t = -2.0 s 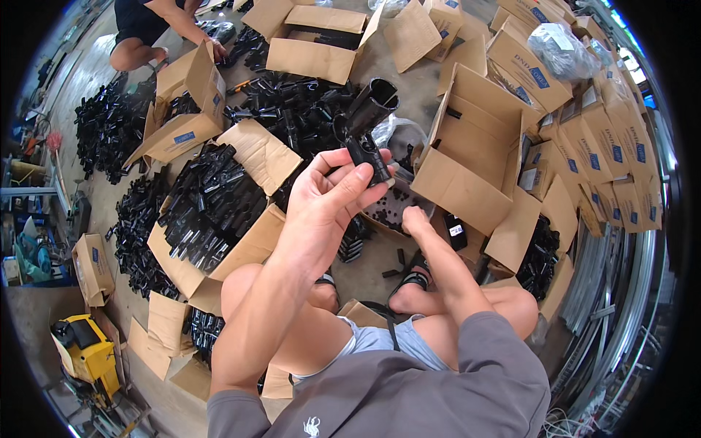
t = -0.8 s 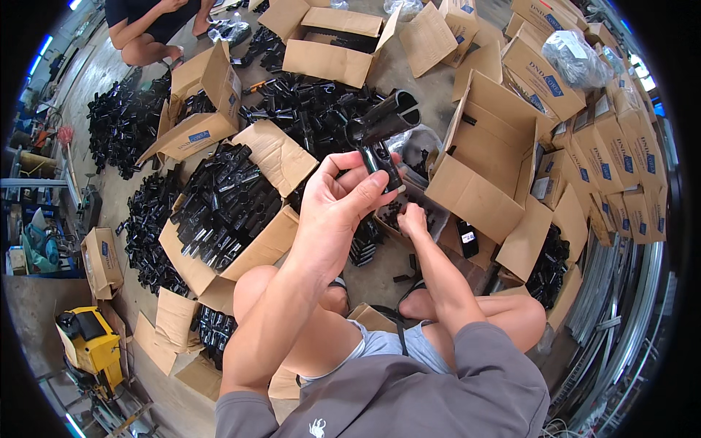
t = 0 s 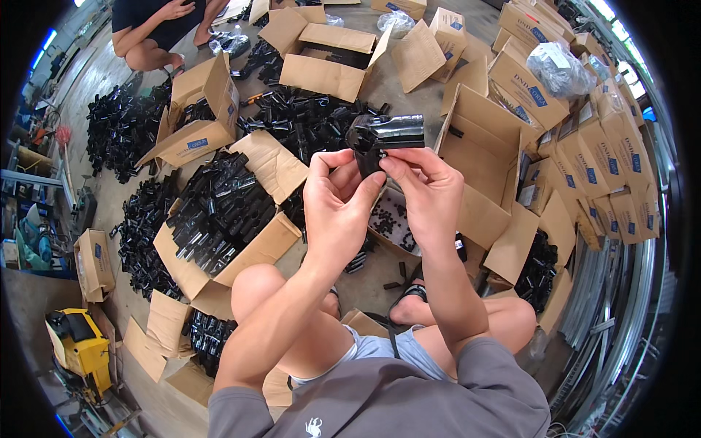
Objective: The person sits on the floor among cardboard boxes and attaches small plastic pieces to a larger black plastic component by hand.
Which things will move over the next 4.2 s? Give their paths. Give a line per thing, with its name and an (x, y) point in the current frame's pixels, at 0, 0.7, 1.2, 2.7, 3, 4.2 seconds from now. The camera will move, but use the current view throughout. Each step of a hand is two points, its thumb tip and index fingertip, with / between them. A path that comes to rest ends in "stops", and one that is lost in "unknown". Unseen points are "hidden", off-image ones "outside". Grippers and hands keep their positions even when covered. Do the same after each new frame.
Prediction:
black pipe joint connector: (379, 136) (381, 136) (387, 138) (390, 141) (393, 145) hidden
left hand: (380, 175)/(355, 158) (380, 175)/(354, 157) (382, 177)/(357, 159) (381, 176)/(358, 157) (381, 178)/(358, 160) (406, 225)/(407, 203)
right hand: (386, 161)/(388, 150) (384, 158)/(388, 149) (390, 167)/(393, 157) (388, 163)/(393, 157) (391, 162)/(394, 160) (432, 255)/(433, 252)

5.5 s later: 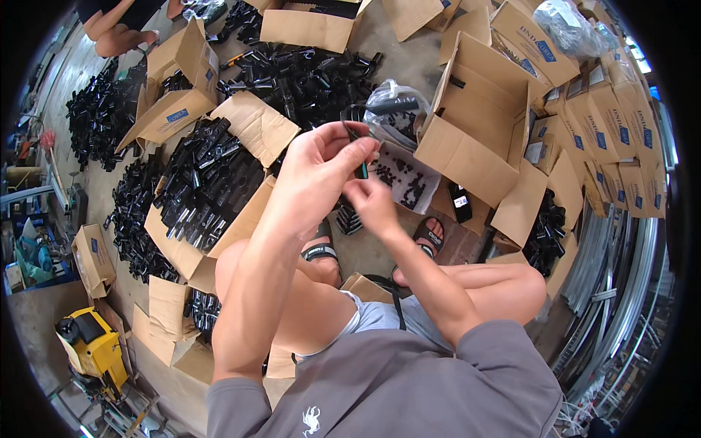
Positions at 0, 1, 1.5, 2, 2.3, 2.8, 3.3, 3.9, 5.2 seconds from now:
black pipe joint connector: (357, 148) (407, 154) (413, 148) (410, 136) (418, 138) (417, 140) (421, 133) (350, 98) (357, 92)
left hand: (371, 140)/(374, 132) (379, 172)/(379, 138) (389, 172)/(385, 142) (391, 161)/(387, 145) (396, 163)/(396, 138) (405, 178)/(404, 153) (412, 180)/(411, 148) (351, 141)/(345, 113) (354, 127)/(344, 102)
right hand: (354, 188)/(353, 181) (426, 162)/(408, 169) (447, 157)/(417, 155) (428, 150)/(417, 141) (438, 149)/(424, 139) (438, 146)/(427, 133) (446, 145)/(432, 133) (434, 111)/(427, 111) (416, 88)/(415, 82)

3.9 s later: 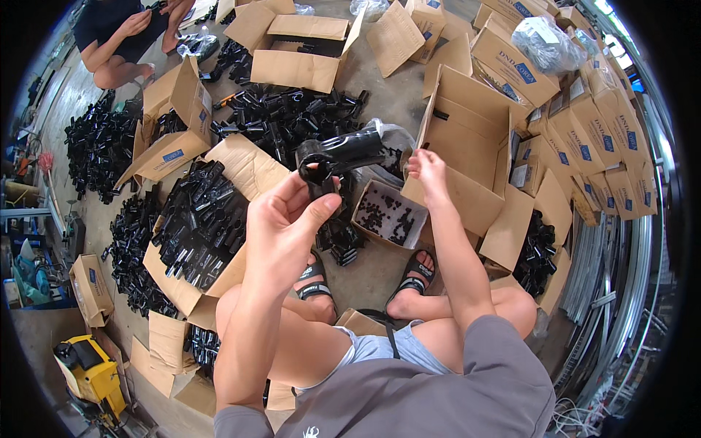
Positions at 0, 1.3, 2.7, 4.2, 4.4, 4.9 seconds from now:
black pipe joint connector: (336, 157) (343, 149) (346, 176) (362, 190) (369, 186) (340, 166)
small black bolt: hidden (393, 130) (372, 160) hidden hidden hidden
left hand: (338, 198)/(332, 171) (341, 183)/(331, 158) (348, 206)/(328, 169) (366, 212)/(360, 166) (369, 206)/(364, 161) (327, 180)/(321, 136)
right hand: (420, 150)/(414, 150) (401, 131)/(400, 125) (391, 165)/(389, 151) (388, 188)/(399, 136) (393, 186)/(418, 143) (396, 221)/(398, 218)

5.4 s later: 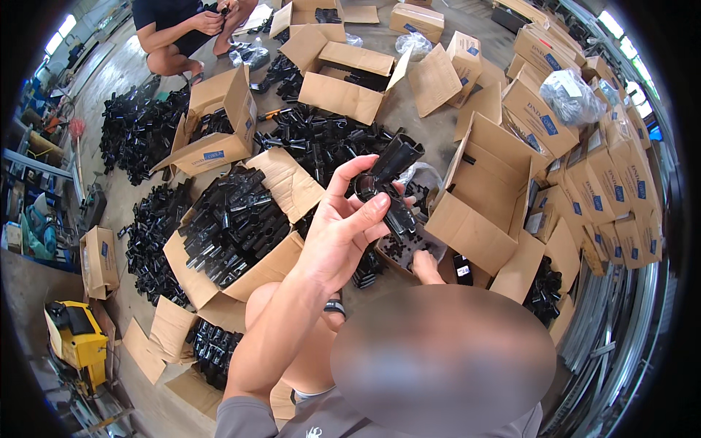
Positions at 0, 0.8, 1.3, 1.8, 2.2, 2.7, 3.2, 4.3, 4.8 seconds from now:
black pipe joint connector: (387, 182) (386, 185) (393, 184) (387, 184) (391, 181) (383, 180) (389, 180) (394, 188) (413, 187)
small black nut: hidden hidden hidden hidden hidden (408, 217) (413, 191) (400, 196) (418, 197)
left hand: (381, 196)/(370, 156) (386, 203)/(373, 165) (392, 203)/(379, 165) (389, 201)/(376, 162) (390, 199)/(376, 161) (382, 200)/(366, 160) (390, 204)/(372, 162) (400, 214)/(385, 169) (415, 213)/(408, 174)
right hand: (418, 261)/(417, 260) (414, 262)/(415, 259) (416, 260)/(418, 256) (418, 255)/(417, 253) (418, 255)/(417, 254) (412, 219)/(413, 219) (417, 201)/(421, 184) (403, 201)/(409, 189) (423, 197)/(425, 191)

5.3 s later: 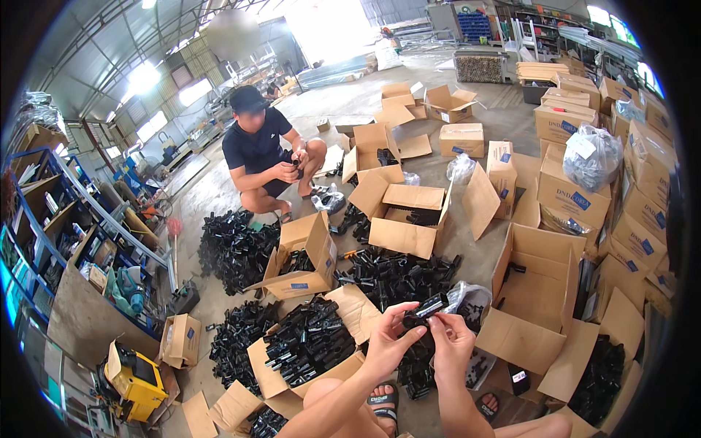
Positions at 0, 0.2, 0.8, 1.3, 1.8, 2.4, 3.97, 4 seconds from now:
right hand: (433, 320)/(434, 316) (432, 321)/(434, 317) (435, 319)/(433, 318) (434, 322)/(435, 321) (435, 321)/(434, 320) (437, 320)/(436, 319) (457, 304)/(461, 285) (448, 307)/(454, 285)

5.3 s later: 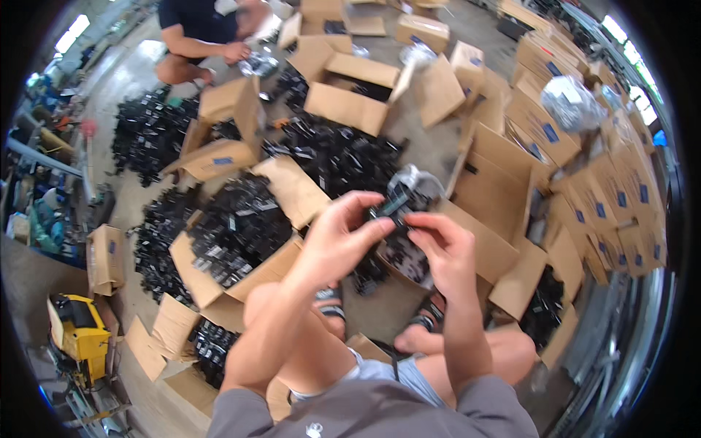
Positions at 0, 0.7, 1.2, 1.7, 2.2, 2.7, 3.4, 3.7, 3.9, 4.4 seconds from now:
black pipe joint connector: (389, 210) (400, 229) (405, 215) (392, 203) (382, 214) (376, 201) (368, 176) (376, 181) (378, 178) (381, 184)
left hand: (393, 225)/(389, 202) (398, 243)/(399, 214) (405, 232)/(401, 206) (392, 209)/(382, 176) (374, 207)/(362, 178) (371, 201)/(363, 171) (365, 177)/(355, 155) (354, 168)/(351, 150) (355, 167)/(350, 149) (359, 175)/(348, 146)
right hand: (413, 236)/(412, 219) (412, 255)/(411, 234) (427, 237)/(424, 220) (411, 276)/(411, 276) (408, 207)/(410, 212) (417, 210)/(417, 212) (420, 194)/(422, 191) (404, 206)/(410, 195) (414, 206)/(419, 196) (410, 204)/(413, 193)

